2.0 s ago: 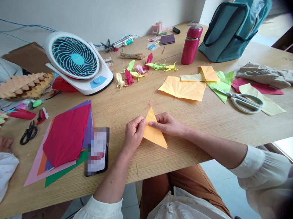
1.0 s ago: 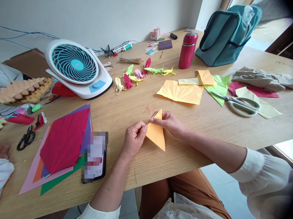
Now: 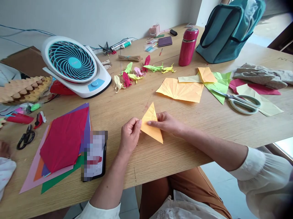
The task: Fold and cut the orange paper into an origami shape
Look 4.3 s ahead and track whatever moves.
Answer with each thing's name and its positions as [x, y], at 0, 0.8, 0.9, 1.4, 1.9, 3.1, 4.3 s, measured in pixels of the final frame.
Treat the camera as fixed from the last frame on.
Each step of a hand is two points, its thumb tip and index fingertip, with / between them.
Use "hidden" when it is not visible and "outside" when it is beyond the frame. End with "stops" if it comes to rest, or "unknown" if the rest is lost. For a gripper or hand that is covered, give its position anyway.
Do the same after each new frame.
orange folded paper triangle: [152, 124] [151, 121] [151, 122] [145, 123] [143, 133] [139, 116] [150, 136]
left hand: [140, 121]/[139, 130] [139, 120]/[138, 130] [140, 120]/[139, 130] [139, 119]/[135, 130] [144, 120]/[136, 129] [137, 116]/[131, 126] [147, 126]/[144, 131]
right hand: [145, 126]/[146, 126] [146, 123]/[146, 123] [146, 124]/[146, 125] [145, 135]/[153, 137] [146, 138]/[158, 140] [146, 129]/[152, 136] [153, 120]/[154, 123]

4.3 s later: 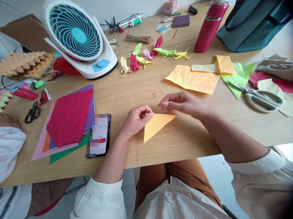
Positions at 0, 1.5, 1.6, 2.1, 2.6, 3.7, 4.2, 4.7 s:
orange folded paper triangle: [155, 123] [151, 125] [154, 127] [154, 122] [167, 131] [167, 131] [171, 131] [170, 131]
left hand: [153, 113]/[149, 118] [151, 111]/[147, 116] [154, 112]/[150, 118] [153, 113]/[148, 118] [163, 129]/[163, 118] [161, 142]/[163, 123] [166, 138]/[166, 124] [179, 149]/[172, 123]
right hand: [161, 106]/[161, 110] [156, 115]/[164, 118] [152, 118]/[163, 121] [156, 118]/[167, 121] [174, 128]/[170, 121] [170, 156]/[165, 133] [173, 158]/[166, 138] [175, 163]/[174, 139]

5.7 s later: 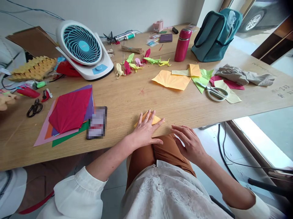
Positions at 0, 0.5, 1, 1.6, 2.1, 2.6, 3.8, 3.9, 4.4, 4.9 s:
orange folded paper triangle: [152, 119] [152, 119] [150, 120] [149, 121] [153, 109] [149, 105] [146, 104] [146, 104] [147, 103] [148, 106]
left hand: [162, 143]/[164, 119] [165, 145]/[167, 121] [151, 124]/[151, 111] [142, 125]/[140, 122] [145, 106]/[144, 104] [143, 101]/[142, 98] [139, 97]/[140, 102] [139, 97]/[140, 102] [139, 97]/[140, 102] [142, 99]/[143, 104]
right hand: [176, 138]/[170, 132] [178, 138]/[171, 132] [177, 133]/[172, 128] [161, 122]/[159, 115] [154, 111]/[157, 113] [146, 100]/[146, 99] [148, 102]/[142, 96] [148, 102]/[142, 96] [147, 102]/[145, 97] [145, 101]/[150, 103]

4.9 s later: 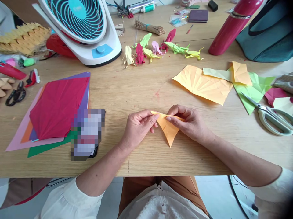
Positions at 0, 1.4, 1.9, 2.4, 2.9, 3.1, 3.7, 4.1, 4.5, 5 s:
orange folded paper triangle: [168, 126] [168, 124] [167, 124] [167, 123] [167, 123] [168, 123] [172, 129] [169, 122] [166, 120] [166, 122]
left hand: [160, 115]/[161, 121] [161, 117]/[157, 119] [161, 115]/[156, 120] [157, 114]/[159, 115] [157, 113]/[158, 117] [157, 114]/[160, 116] [161, 119]/[163, 120] [156, 116]/[158, 120] [163, 122]/[163, 122] [163, 122]/[162, 127]
right hand: [165, 120]/[171, 121] [168, 120]/[174, 120] [168, 120]/[175, 120] [169, 118]/[175, 119] [170, 116]/[175, 120] [169, 116]/[172, 119] [166, 121]/[170, 124] [170, 120]/[175, 119] [168, 123]/[176, 124] [167, 126]/[173, 126]

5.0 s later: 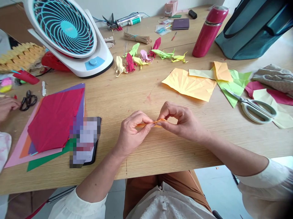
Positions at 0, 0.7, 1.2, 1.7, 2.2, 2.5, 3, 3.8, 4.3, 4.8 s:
orange folded paper triangle: [155, 122] [155, 122] [155, 123] [159, 128] [159, 133] [160, 133] [159, 134] [154, 130] [151, 124] [151, 114]
left hand: [154, 122]/[153, 127] [152, 122]/[152, 126] [155, 123]/[154, 127] [157, 122]/[153, 126] [159, 124]/[151, 128] [160, 126]/[153, 130] [160, 127]/[153, 130] [154, 122]/[148, 125] [158, 130]/[156, 129] [156, 122]/[154, 126]

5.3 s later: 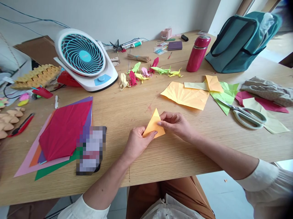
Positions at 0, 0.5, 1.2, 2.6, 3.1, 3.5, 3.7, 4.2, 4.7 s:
orange folded paper triangle: [154, 125] [158, 128] [158, 128] [154, 125] [152, 123] [150, 123] [149, 122] [152, 120] [155, 115]
left hand: [157, 132]/[154, 137] [158, 134]/[152, 140] [159, 134]/[152, 141] [158, 132]/[153, 136] [157, 131]/[153, 133] [156, 129]/[153, 133] [155, 128]/[153, 132] [155, 126]/[153, 131] [151, 125]/[147, 132]
right hand: [156, 125]/[158, 126] [159, 119]/[161, 122] [166, 108]/[163, 111] [157, 124]/[165, 129] [156, 128]/[168, 131] [156, 129]/[168, 132] [157, 129]/[168, 133] [157, 128]/[167, 131] [159, 120]/[169, 127]

